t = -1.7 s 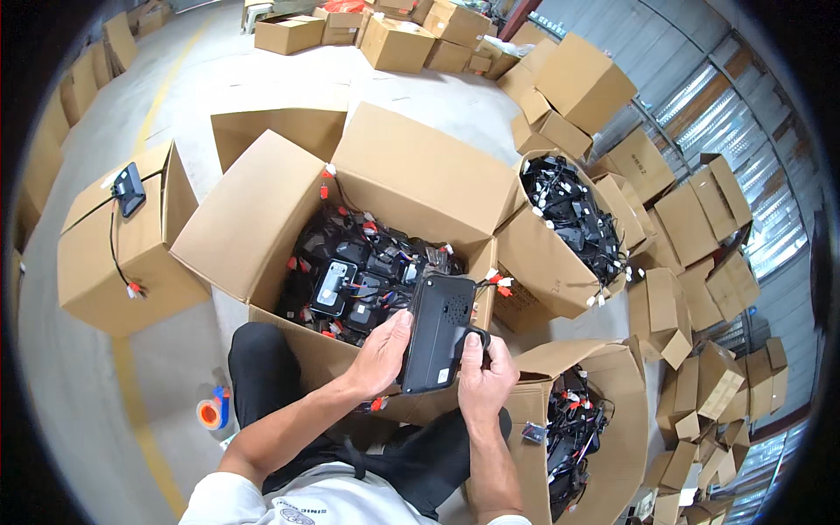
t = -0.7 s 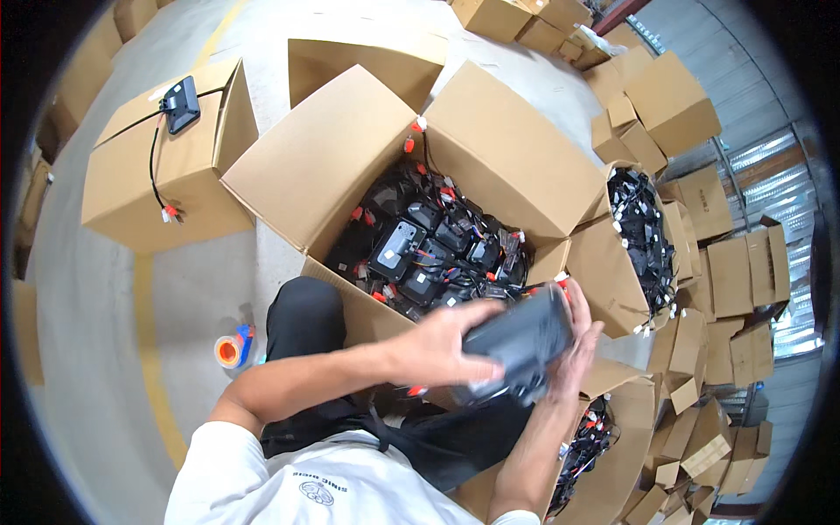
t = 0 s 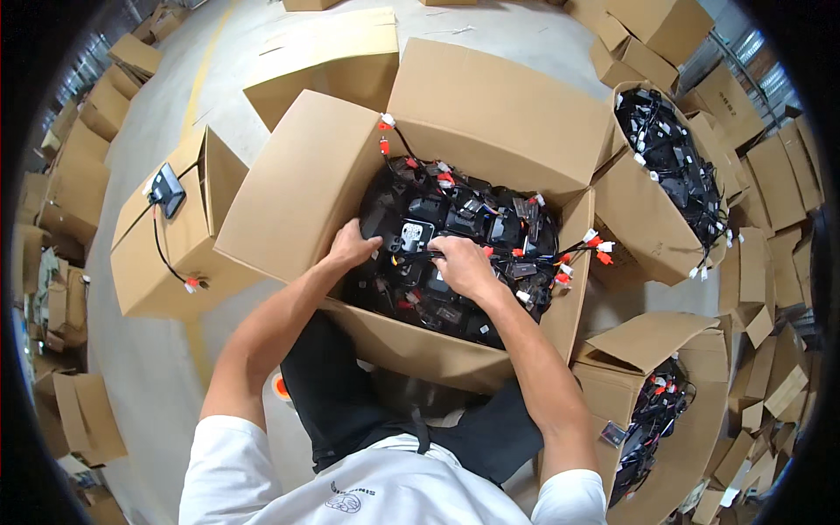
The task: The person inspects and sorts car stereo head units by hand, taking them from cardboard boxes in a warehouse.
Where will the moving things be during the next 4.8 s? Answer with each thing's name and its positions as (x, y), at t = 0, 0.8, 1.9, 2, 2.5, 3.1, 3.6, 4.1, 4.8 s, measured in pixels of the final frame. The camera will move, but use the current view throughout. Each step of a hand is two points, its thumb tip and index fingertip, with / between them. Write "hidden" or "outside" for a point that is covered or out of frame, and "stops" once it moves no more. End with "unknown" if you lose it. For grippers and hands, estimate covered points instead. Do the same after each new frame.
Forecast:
pair of black head units with cables: (377, 230) (374, 244) hidden hidden hidden (368, 249) stops
pair of black head units with cables: hidden hidden (682, 416) (670, 412) (711, 411) (757, 370) (608, 351) (515, 356) (520, 421)
left hand: (380, 239)/(360, 225) (358, 261)/(360, 231) (355, 249)/(356, 223) (341, 255)/(342, 227) (354, 263)/(356, 237) (610, 384)/(611, 403) (538, 367)/(581, 359) (454, 271)/(470, 257) (500, 455)/(522, 401)
right hand: (438, 260)/(434, 247) (446, 248)/(441, 246) (676, 419)/(680, 422) (653, 424)/(656, 430) (706, 426)/(696, 431) (756, 414)/(739, 410) (673, 368)/(666, 361) (618, 426)/(598, 440) (518, 433)/(535, 368)

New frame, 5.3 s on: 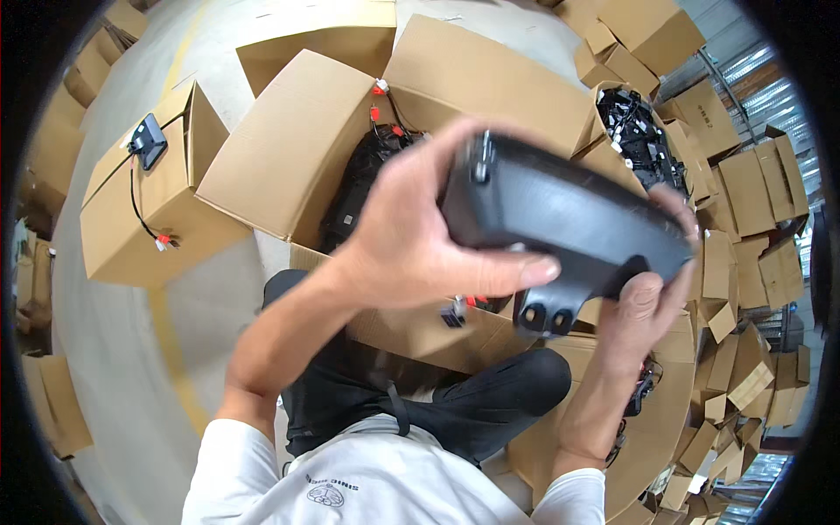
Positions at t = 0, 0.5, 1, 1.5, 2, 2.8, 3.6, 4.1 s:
pair of black head units with cables: (349, 207) (349, 207) (365, 200) (356, 198) (344, 196) (364, 201) (365, 193) (365, 193)
pair of black head units with cables: (564, 223) (525, 139) (508, 161) (481, 187) (479, 230) (480, 233) (361, 253) (326, 252)
left hand: (536, 278)/(533, 147) (406, 140)/(407, 129) (356, 223)/(362, 195) (417, 225)/(435, 186) (456, 258)/(477, 219) (346, 242)/(364, 192) (345, 256)/(343, 238) (304, 263)/(303, 249)
right hand: (645, 276)/(664, 194) (598, 201)/(622, 179) (576, 192)/(591, 182) (507, 200)/(534, 184) (564, 244)/(530, 255) (536, 233)/(532, 225) (365, 264)/(368, 263) (334, 274)/(347, 266)

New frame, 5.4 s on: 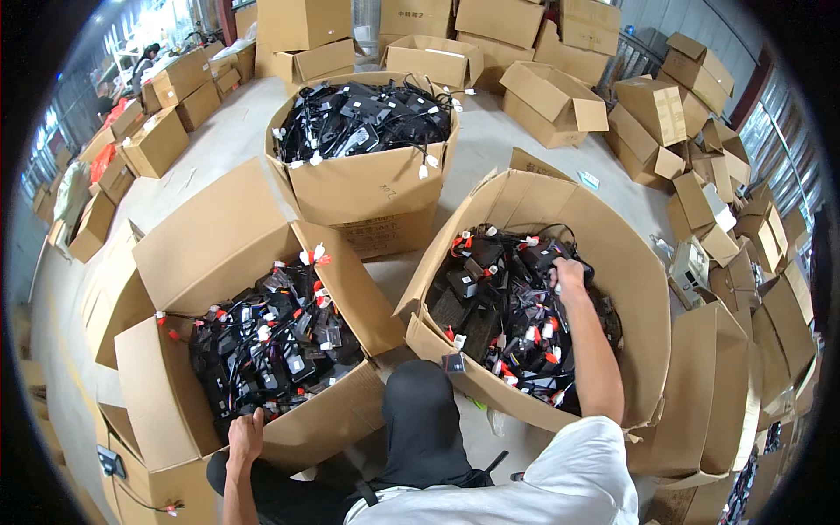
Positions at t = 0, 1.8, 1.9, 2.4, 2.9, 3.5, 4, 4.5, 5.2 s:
pair of black head units with cables: (549, 264) (428, 293) (403, 320) (342, 392) (273, 396) (309, 415) (316, 451) (232, 378) (278, 402)
left hand: (259, 411)/(256, 428) (402, 344)/(380, 302) (377, 344)/(378, 335) (284, 351)/(321, 343) (236, 375)/(255, 355) (272, 397)/(298, 393) (283, 410)/(326, 410) (157, 334)/(164, 328) (228, 363)/(229, 365)
right hand: (555, 259)/(554, 266) (586, 207)/(562, 228) (534, 245)/(510, 260) (413, 361)/(419, 366) (403, 315)/(398, 296) (315, 419)/(329, 353) (319, 459)/(313, 389) (253, 352)/(264, 319) (309, 395)/(316, 388)

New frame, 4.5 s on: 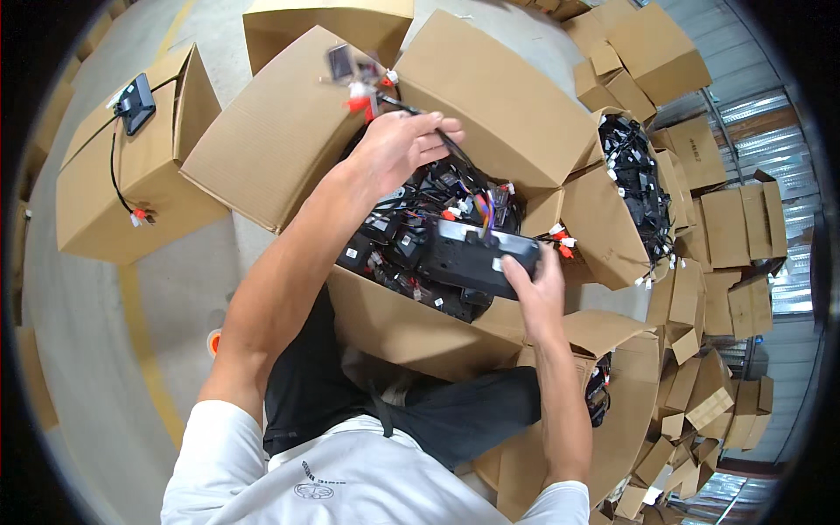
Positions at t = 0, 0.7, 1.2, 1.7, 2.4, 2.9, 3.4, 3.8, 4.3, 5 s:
pair of black head units with cables: (480, 259) (402, 277) (398, 271) stops
pair of black head units with cables: hidden hidden hidden hidden (573, 338) (608, 374) (665, 395) (591, 374) (558, 309) (514, 321)
left hand: (439, 110)/(453, 118) (421, 204)/(409, 201) (381, 203)/(383, 199) (378, 191)/(377, 180) (338, 215)/(339, 204) (350, 219)/(351, 208) (434, 288)/(444, 259) (558, 397)/(588, 341) (545, 298)/(560, 275) (498, 338)/(499, 291)
right hand: (506, 259)/(524, 242) (413, 290)/(416, 288) (400, 399)/(419, 377) (634, 388)/(648, 376) (596, 339)/(593, 350) (635, 383)/(637, 381) (724, 416)/(727, 408) (730, 419)/(731, 399) (704, 337)/(703, 321) (560, 346)/(555, 311)

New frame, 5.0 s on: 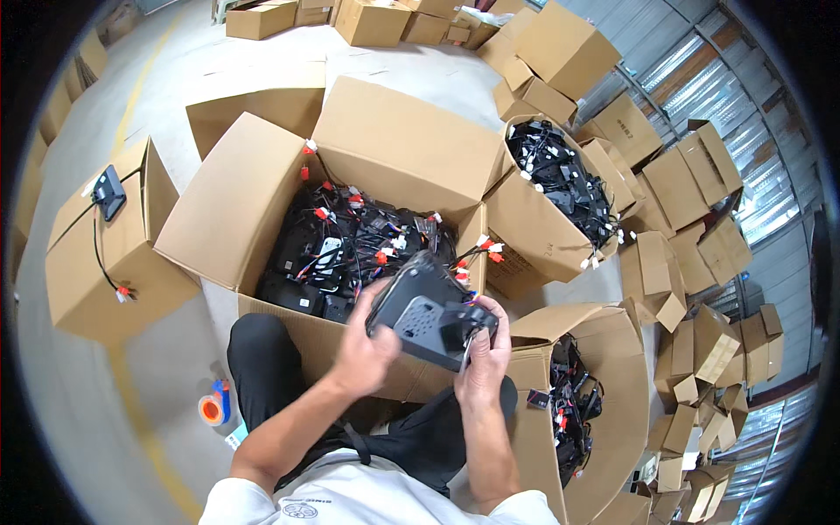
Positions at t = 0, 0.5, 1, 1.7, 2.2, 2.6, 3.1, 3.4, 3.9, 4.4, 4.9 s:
pair of black head units with cables: (430, 315) (393, 331) (391, 342) (405, 350) (428, 241) (418, 314) (420, 328) (419, 328) (414, 332) (418, 332) (422, 332)
left hand: (414, 331)/(410, 293) (377, 311)/(366, 290) (370, 317)/(369, 293) (391, 335)/(374, 311) (406, 238)/(396, 209) (405, 299)/(396, 306) (403, 323)/(391, 326) (401, 327)/(387, 323) (408, 331)/(394, 326) (406, 345)/(392, 329) (406, 344)/(401, 332)
right hand: (478, 326)/(474, 300) (415, 354)/(441, 325) (485, 300)/(483, 296) (455, 334)/(447, 321) (456, 239)/(468, 229) (435, 297)/(439, 309) (438, 300)/(447, 304) (435, 299)/(443, 302) (429, 350)/(436, 329) (431, 351)/(440, 326) (423, 259)/(450, 246)

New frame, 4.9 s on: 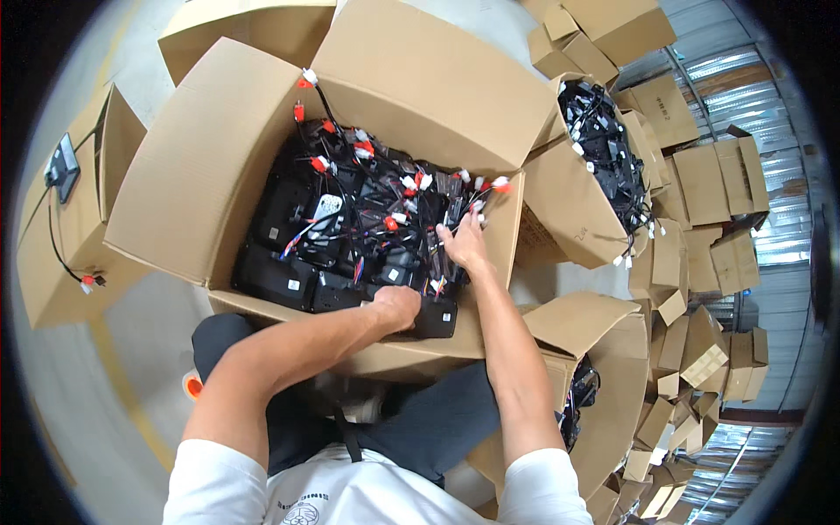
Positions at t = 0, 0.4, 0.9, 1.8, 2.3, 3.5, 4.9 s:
pair of black head units with cables: hidden hidden hidden (586, 394) (579, 381) (650, 379) (450, 328)
left hand: (410, 326)/(405, 310) (386, 175)/(379, 173) (305, 193)/(294, 172) (246, 229)/(244, 212) (246, 245)/(242, 227) (542, 330)/(547, 330) (417, 390)/(386, 328)
right hand: (439, 227)/(472, 213) (441, 235)/(458, 229) (440, 232)/(439, 231) (579, 403)/(585, 405) (583, 382)/(587, 386) (647, 405)/(669, 401) (487, 347)/(500, 338)

